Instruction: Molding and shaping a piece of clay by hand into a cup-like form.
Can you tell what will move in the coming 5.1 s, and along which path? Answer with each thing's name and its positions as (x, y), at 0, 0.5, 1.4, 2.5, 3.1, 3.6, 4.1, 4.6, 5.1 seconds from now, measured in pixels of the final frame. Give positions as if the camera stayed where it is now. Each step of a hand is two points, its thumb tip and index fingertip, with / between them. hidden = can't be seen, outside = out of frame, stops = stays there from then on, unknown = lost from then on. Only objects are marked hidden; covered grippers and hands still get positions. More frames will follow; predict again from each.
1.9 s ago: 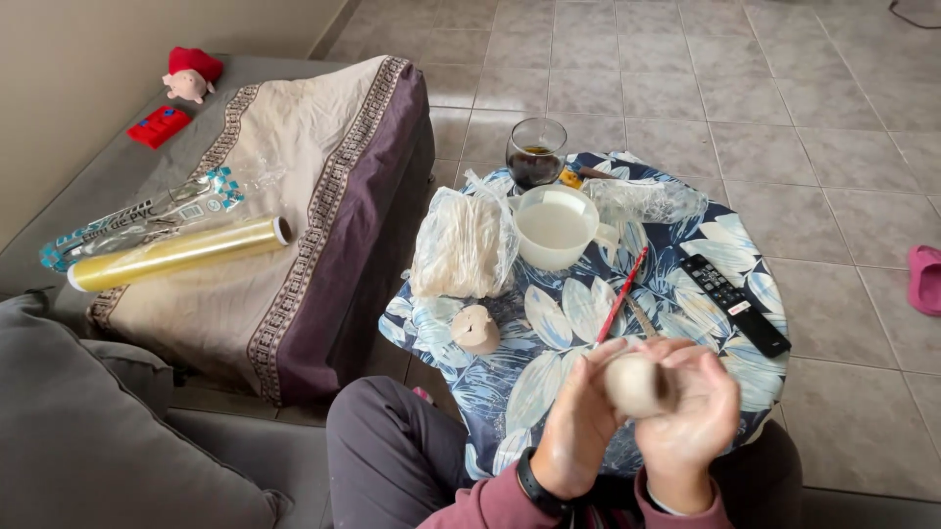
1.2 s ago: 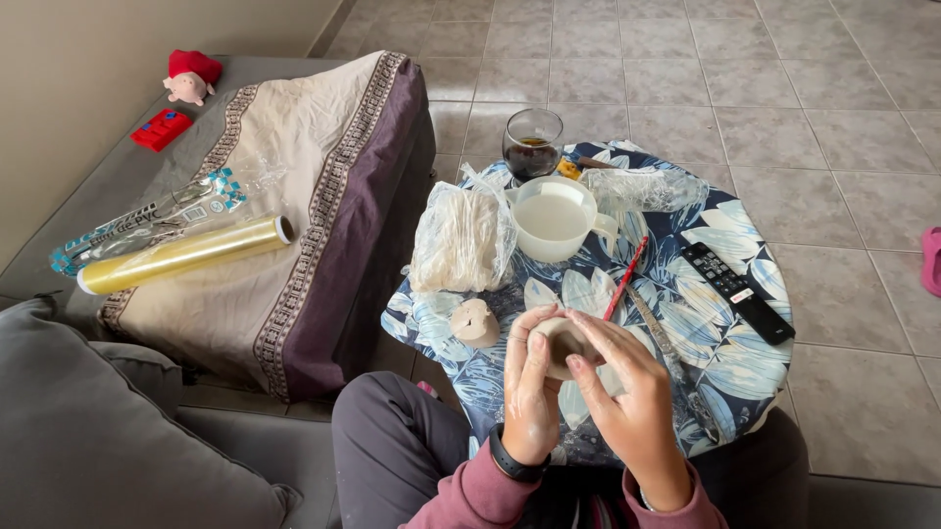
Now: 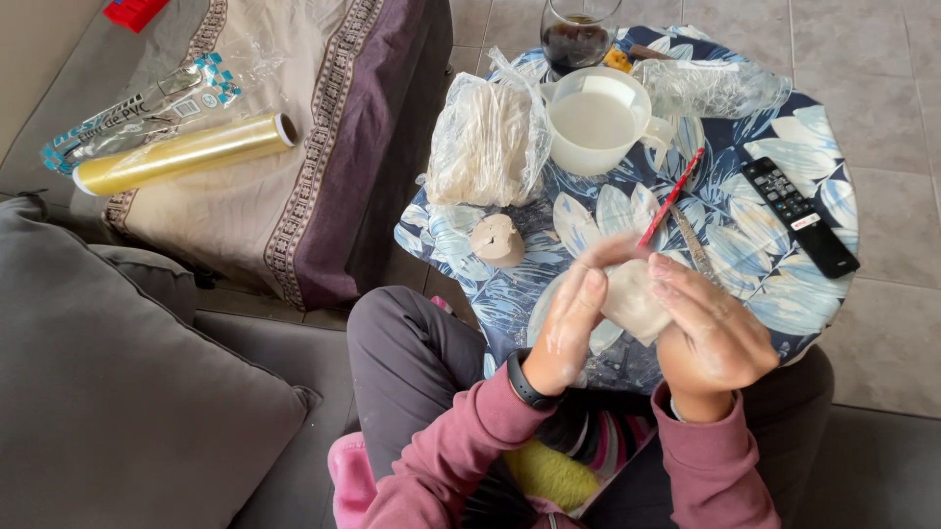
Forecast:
hollow cup-shaped clay piece: (634, 298) (620, 317) (609, 306) (611, 332) (625, 330) (616, 330) (619, 361) stops
left hand: (599, 274)/(639, 234) (632, 320)/(618, 279) (613, 293)/(611, 270) (619, 321)/(623, 289) (641, 369)/(640, 272) (608, 314)/(642, 293) (625, 344)/(655, 318) (610, 349)/(632, 306) (599, 330)/(640, 311)
right hand: (659, 274)/(657, 292) (624, 282)/(631, 284) (613, 278)/(623, 276) (625, 327)/(637, 339) (637, 294)/(651, 304) (615, 363)/(612, 358) (627, 412)/(635, 365) (626, 387)/(625, 289) (631, 393)/(626, 278)

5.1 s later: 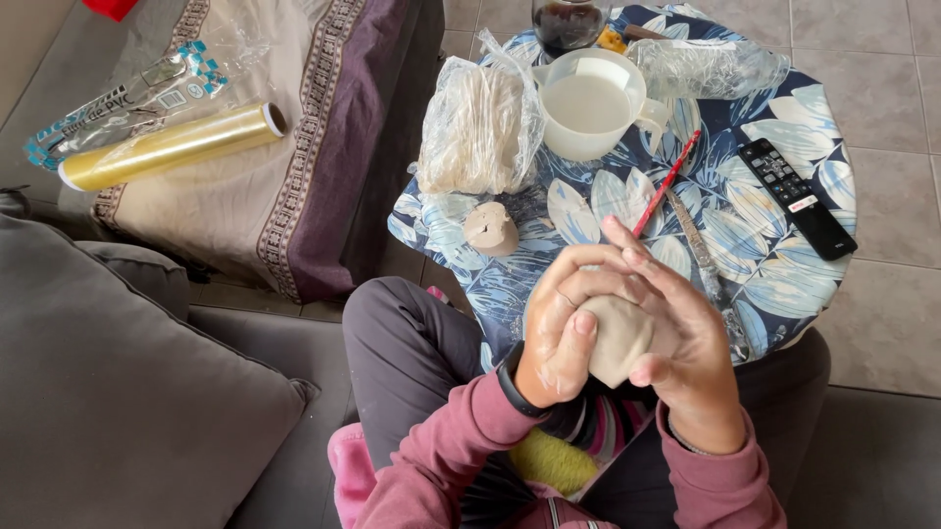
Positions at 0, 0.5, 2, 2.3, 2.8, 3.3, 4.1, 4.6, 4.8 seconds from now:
hollow cup-shaped clay piece: (616, 338) (611, 344) (670, 366) (667, 363) (663, 359) (577, 256) (606, 258) (632, 251) (650, 268)
left hand: (596, 313)/(639, 292) (585, 327)/(627, 296) (683, 374)/(684, 326) (668, 327)/(671, 294) (673, 355)/(680, 313) (581, 264)/(564, 225) (574, 245)/(597, 217) (655, 282)/(639, 215) (635, 287)/(668, 232)
right hand: (629, 378)/(624, 257) (608, 410)/(595, 276) (758, 300)/(692, 207) (631, 384)/(602, 328) (716, 307)/(688, 214) (568, 391)/(540, 322) (592, 298)/(626, 256) (687, 262)/(671, 214) (669, 266)/(682, 211)

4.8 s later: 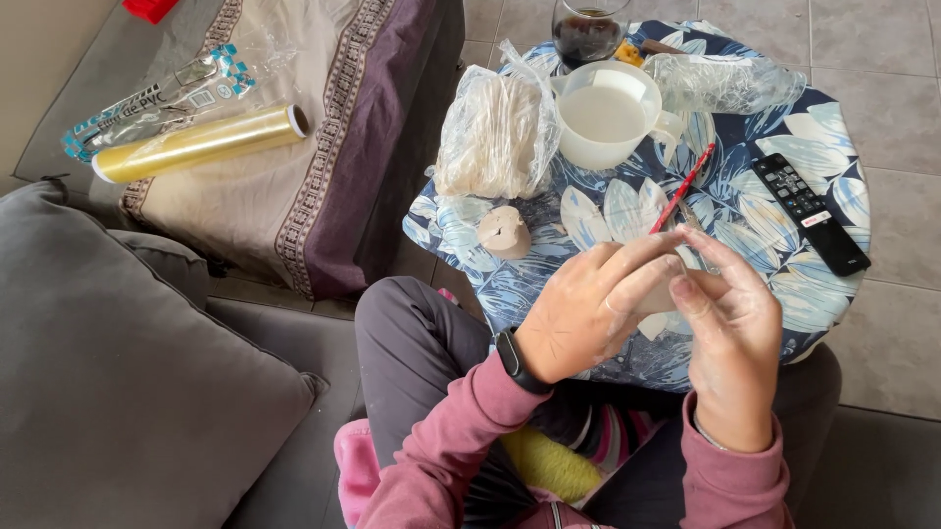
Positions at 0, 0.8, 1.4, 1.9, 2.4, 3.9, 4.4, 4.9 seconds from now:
hollow cup-shaped clay piece: (657, 287) (609, 249) (660, 300) (685, 337) hidden (654, 324) (577, 277) (583, 284)
left hand: (643, 305)/(675, 252) (625, 300)/(605, 212) (664, 356)/(667, 287) (679, 387)/(696, 257) (645, 309)/(620, 306) (655, 328)/(669, 290) (595, 283)/(583, 233) (599, 288)/(587, 238)
right hand: (676, 285)/(689, 233) (654, 315)/(634, 268) (758, 303)/(669, 240) (709, 353)/(692, 324) (683, 446)/(598, 361) (725, 340)/(669, 245) (616, 338)/(591, 304) (603, 357)/(649, 296)

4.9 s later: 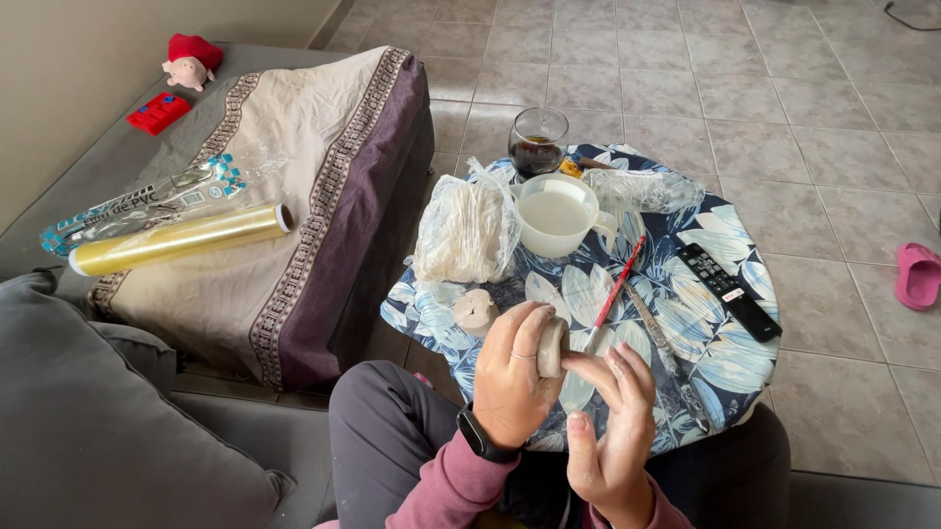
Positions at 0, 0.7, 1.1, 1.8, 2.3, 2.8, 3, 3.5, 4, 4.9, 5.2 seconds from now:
hollow cup-shaped clay piece: (548, 347) (572, 350) (588, 345) (595, 347) (605, 350) (607, 350) (611, 353) (614, 356) (610, 354) (602, 345) (601, 347)
left hand: (563, 351)/(549, 306) (591, 368)/(563, 302) (594, 380)/(588, 306) (606, 383)/(595, 303) (596, 381)/(606, 319) (591, 372)/(611, 320) (593, 371)/(613, 322) (611, 368)/(628, 330) (595, 384)/(590, 300) (615, 391)/(607, 312) (610, 389)/(603, 308)
right hand: (571, 413)/(604, 354) (574, 378)/(624, 326) (603, 367)/(633, 311) (614, 358)/(653, 308) (636, 353)/(660, 302) (622, 372)/(657, 298) (623, 384)/(667, 289) (635, 366)/(669, 290) (630, 374)/(652, 297) (633, 351)/(649, 291) (612, 378)/(647, 293)

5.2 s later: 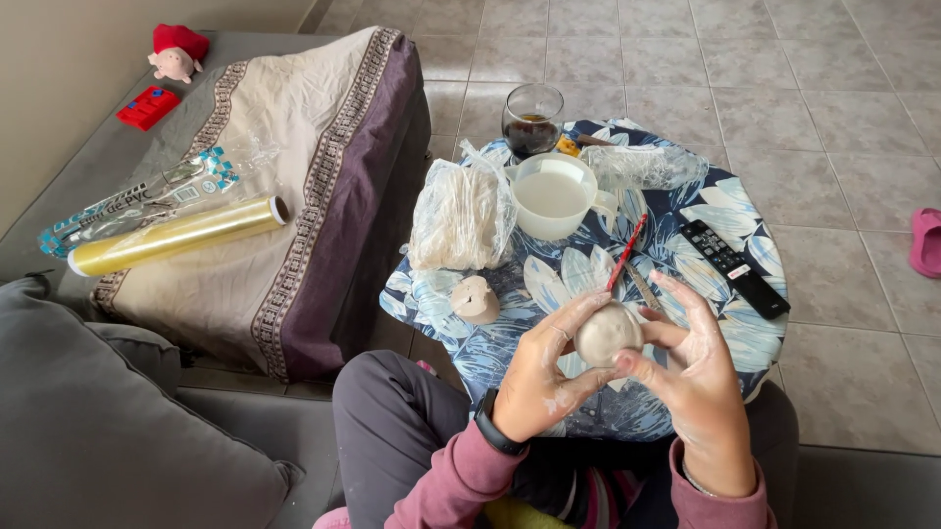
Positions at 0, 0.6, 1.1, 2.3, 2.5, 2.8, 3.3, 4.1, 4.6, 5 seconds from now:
hollow cup-shaped clay piece: (607, 336) (621, 345) (619, 355) (608, 335) (610, 346) (610, 342) (606, 342) (600, 337) (593, 337) (593, 345)
left hand: (617, 379)/(608, 296) (605, 379)/(629, 312) (595, 374)/(632, 318) (613, 373)/(619, 304) (613, 386)/(620, 310) (614, 384)/(619, 310) (610, 387)/(614, 307) (603, 374)/(602, 303) (577, 337)/(587, 293) (575, 337)/(598, 300)
right hand: (619, 368)/(653, 279) (637, 377)/(668, 278) (635, 368)/(661, 280) (643, 349)/(660, 273) (640, 362)/(659, 275) (622, 370)/(664, 281) (624, 371)/(645, 297) (600, 381)/(653, 281) (599, 374)/(622, 310) (620, 390)/(634, 306)

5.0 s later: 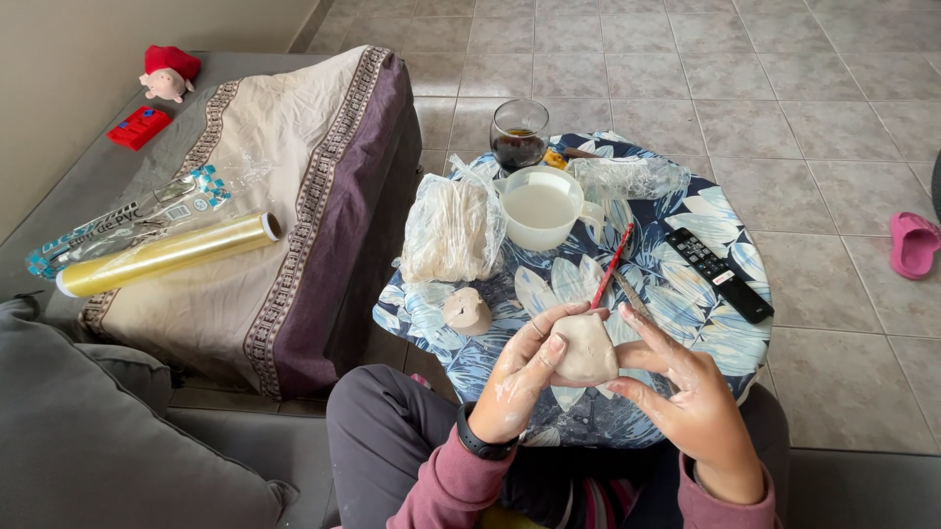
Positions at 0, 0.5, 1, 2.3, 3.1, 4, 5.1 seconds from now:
hollow cup-shaped clay piece: (582, 350) (587, 348) (587, 344) (596, 355) (605, 339) (613, 349) (547, 351)
left hand: (564, 342)/(586, 305) (561, 339)/(586, 311) (604, 394)/(586, 311) (602, 400)/(605, 331) (605, 376)/(598, 310) (608, 387)/(607, 306) (497, 316)/(535, 310)
right hand: (611, 394)/(621, 310) (578, 391)/(617, 307) (602, 364)/(625, 299) (613, 380)/(658, 281) (624, 373)/(661, 284) (723, 388)/(642, 299) (642, 417)/(591, 340)

